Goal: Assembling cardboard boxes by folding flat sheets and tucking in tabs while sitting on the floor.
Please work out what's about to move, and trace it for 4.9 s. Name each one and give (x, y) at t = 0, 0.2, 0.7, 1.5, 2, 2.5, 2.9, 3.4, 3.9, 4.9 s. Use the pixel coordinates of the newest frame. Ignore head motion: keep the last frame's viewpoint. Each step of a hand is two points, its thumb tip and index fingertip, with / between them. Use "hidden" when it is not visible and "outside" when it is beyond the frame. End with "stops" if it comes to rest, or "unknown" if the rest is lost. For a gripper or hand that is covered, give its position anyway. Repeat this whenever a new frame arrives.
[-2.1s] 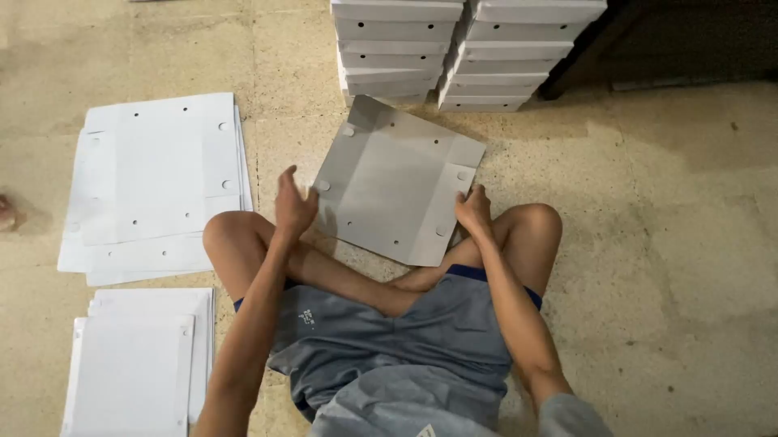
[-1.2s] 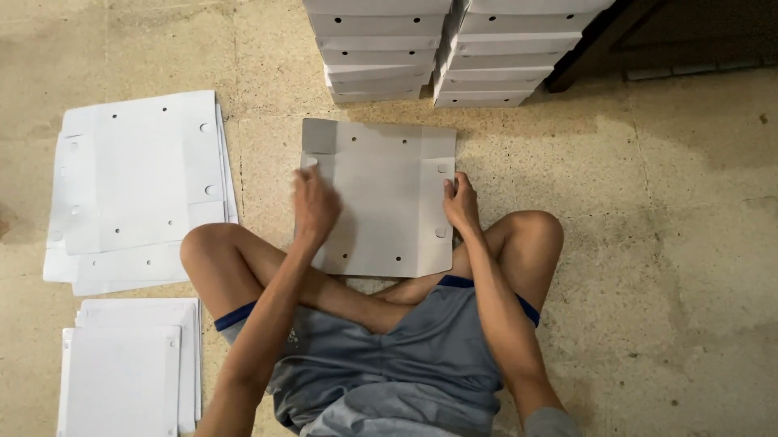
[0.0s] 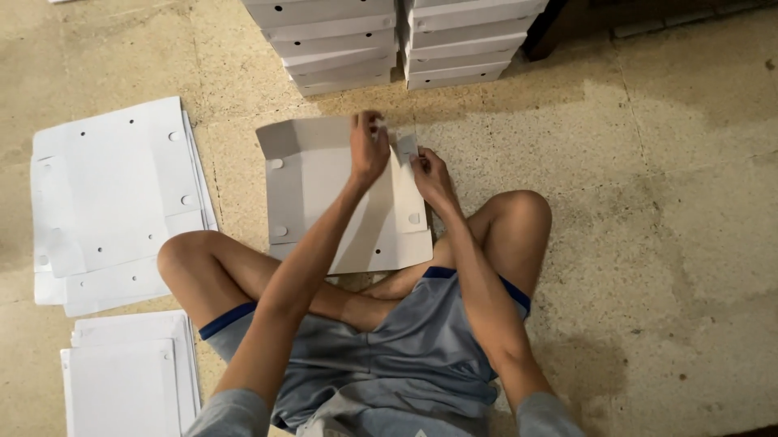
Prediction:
left hand: (381, 127)/(381, 114) (387, 149)/(387, 142) (393, 162)/(392, 157) (391, 163)/(391, 156) (393, 161)/(396, 158) (385, 162)/(389, 159) (389, 158)/(396, 154) (395, 161)/(393, 151) (387, 155)/(386, 151) (391, 149)/(386, 146)
right hand: (416, 153)/(410, 158) (415, 151)/(408, 162) (404, 154)/(401, 161) (402, 156)/(403, 175) (401, 157)/(400, 166) (399, 157)/(398, 167) (399, 155)/(397, 163) (401, 156)/(395, 173) (405, 242)/(413, 233) (383, 213)/(391, 212)

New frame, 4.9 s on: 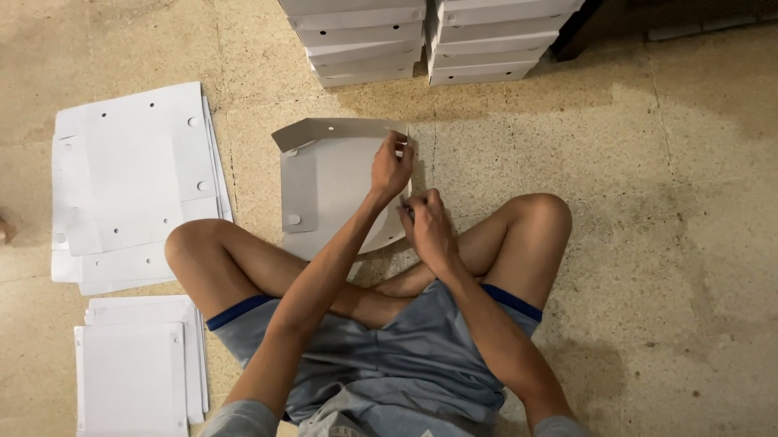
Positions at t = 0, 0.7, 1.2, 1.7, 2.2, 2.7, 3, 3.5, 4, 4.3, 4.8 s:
grey and white foldable cardboard box: (348, 188) (349, 186) (347, 177) (347, 175) (345, 174) (345, 173) (344, 173) (343, 173) (341, 176) (365, 177) (379, 200)
left hand: (410, 145)/(405, 141) (406, 227)/(404, 210) (399, 218)/(398, 217) (398, 214)/(400, 217) (394, 213)/(394, 218) (397, 212)/(398, 216) (398, 214)/(399, 216) (395, 212)/(399, 215) (403, 226)/(401, 216) (391, 252)/(395, 252) (342, 220)/(324, 194)
right hand: (400, 210)/(408, 209) (403, 205)/(412, 204) (413, 214)/(424, 208) (410, 214)/(414, 223) (407, 215)/(413, 229) (408, 216)/(412, 227) (405, 217)/(410, 226) (408, 214)/(406, 223) (404, 213)/(413, 243) (437, 187)/(441, 199) (428, 153)/(444, 128)

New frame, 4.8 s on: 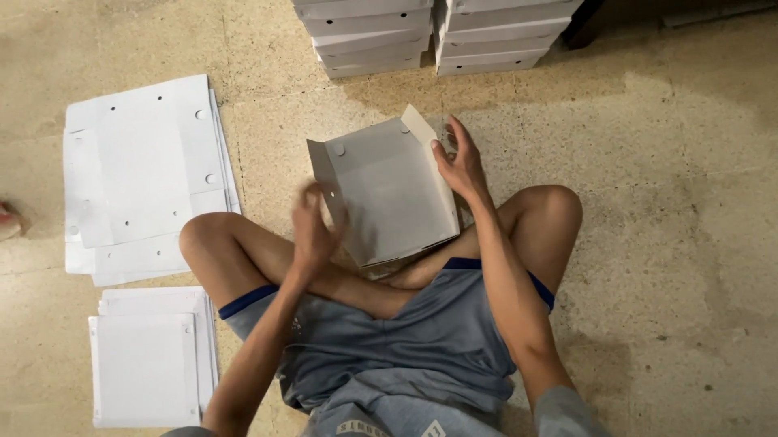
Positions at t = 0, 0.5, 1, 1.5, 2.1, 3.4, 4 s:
grey and white foldable cardboard box: (385, 188) (388, 193) (390, 194) (387, 200) (393, 207) (379, 193) (360, 189)
left hand: (348, 208)/(330, 182) (326, 152)/(322, 135) (346, 150)/(338, 141) (322, 168)/(330, 172) (345, 169)/(340, 170) (367, 129)/(361, 129) (375, 123)/(358, 116)
right hand: (433, 141)/(450, 117) (435, 150)/(418, 139) (433, 151)/(418, 140) (418, 141)/(410, 144) (414, 142)/(411, 139) (430, 145)/(431, 149) (417, 168)/(422, 172)

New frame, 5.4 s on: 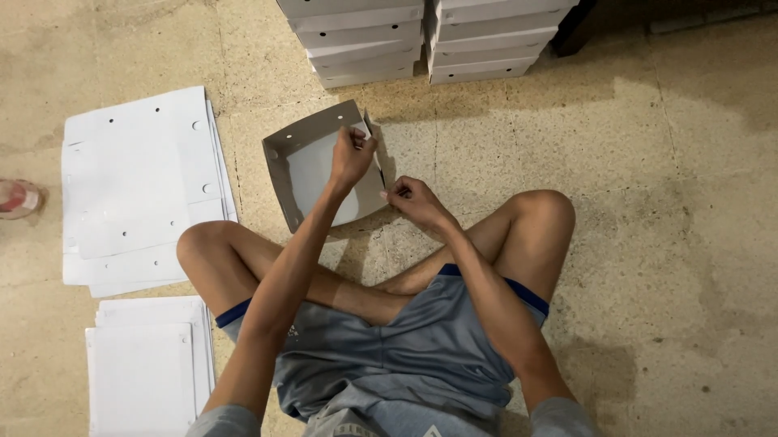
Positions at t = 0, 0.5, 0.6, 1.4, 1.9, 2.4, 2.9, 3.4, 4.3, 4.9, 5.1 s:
grey and white foldable cardboard box: (326, 168) (326, 169) (325, 168) (325, 167) (321, 168) (322, 166) (320, 170) (320, 171) (343, 190) stops
left hand: (372, 139)/(362, 135) (387, 200)/(382, 191) (385, 198)/(382, 192) (375, 204)/(374, 204) (372, 200)/(372, 200) (373, 206)/(375, 202) (375, 207)/(377, 200) (375, 212)/(375, 200) (389, 203)/(384, 199) (398, 164)/(398, 162) (392, 167)/(392, 163)
right hand: (386, 195)/(391, 200) (387, 194)/(391, 202) (385, 195)/(390, 202) (387, 195)/(391, 205) (385, 197)/(390, 206) (384, 199)/(389, 208) (381, 198)/(383, 209) (380, 200)/(381, 207) (408, 169)/(410, 186) (404, 161)/(405, 168) (409, 166)/(405, 176)

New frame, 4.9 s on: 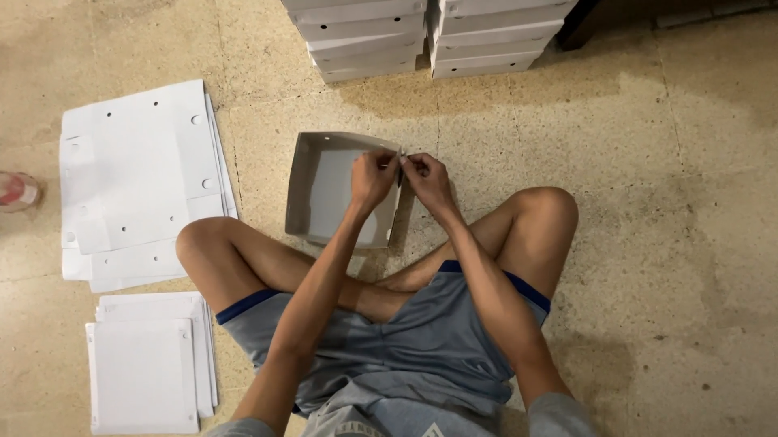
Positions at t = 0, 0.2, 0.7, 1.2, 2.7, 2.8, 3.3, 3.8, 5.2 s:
grey and white foldable cardboard box: (344, 191) (343, 191) (340, 193) (341, 196) (351, 200) (352, 201) (353, 200) (367, 208) (372, 221)
left hand: (397, 161)/(397, 158) (391, 164)/(392, 160) (393, 167)/(394, 165) (390, 168)/(392, 167) (409, 174)/(404, 160) (408, 177)/(405, 161) (306, 158)/(280, 133) (317, 179)/(322, 160) (314, 187)/(322, 181)
right hand: (404, 158)/(404, 164) (409, 163)/(404, 173) (405, 164)/(401, 178) (404, 168)/(402, 183) (411, 158)/(407, 179) (412, 156)/(408, 175) (403, 161)/(416, 145) (402, 159)/(405, 144) (408, 166)/(395, 167)

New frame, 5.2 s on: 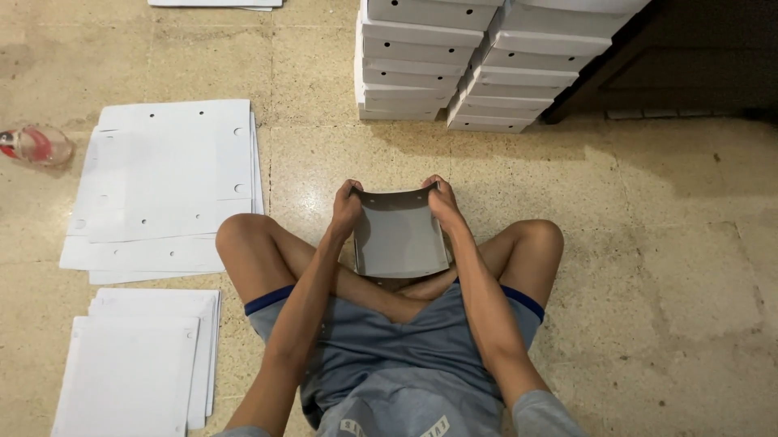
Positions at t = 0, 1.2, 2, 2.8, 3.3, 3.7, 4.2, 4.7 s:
grey and white foldable cardboard box: (399, 232) (396, 231) (395, 230) (409, 199) (409, 194) (402, 185) (393, 174) (397, 196)
left hand: (354, 195)/(364, 190) (353, 196)/(363, 190) (351, 195)/(361, 189) (370, 233)/(364, 226) (373, 216)/(361, 208) (378, 211)/(358, 197) (350, 205)/(325, 205) (359, 223)/(353, 205)
right hand: (435, 190)/(423, 190) (432, 191)/(420, 187) (432, 192)/(421, 187) (445, 217)/(455, 205) (445, 216)/(455, 196) (425, 218)/(441, 195) (390, 244)/(391, 239) (437, 223)/(443, 220)

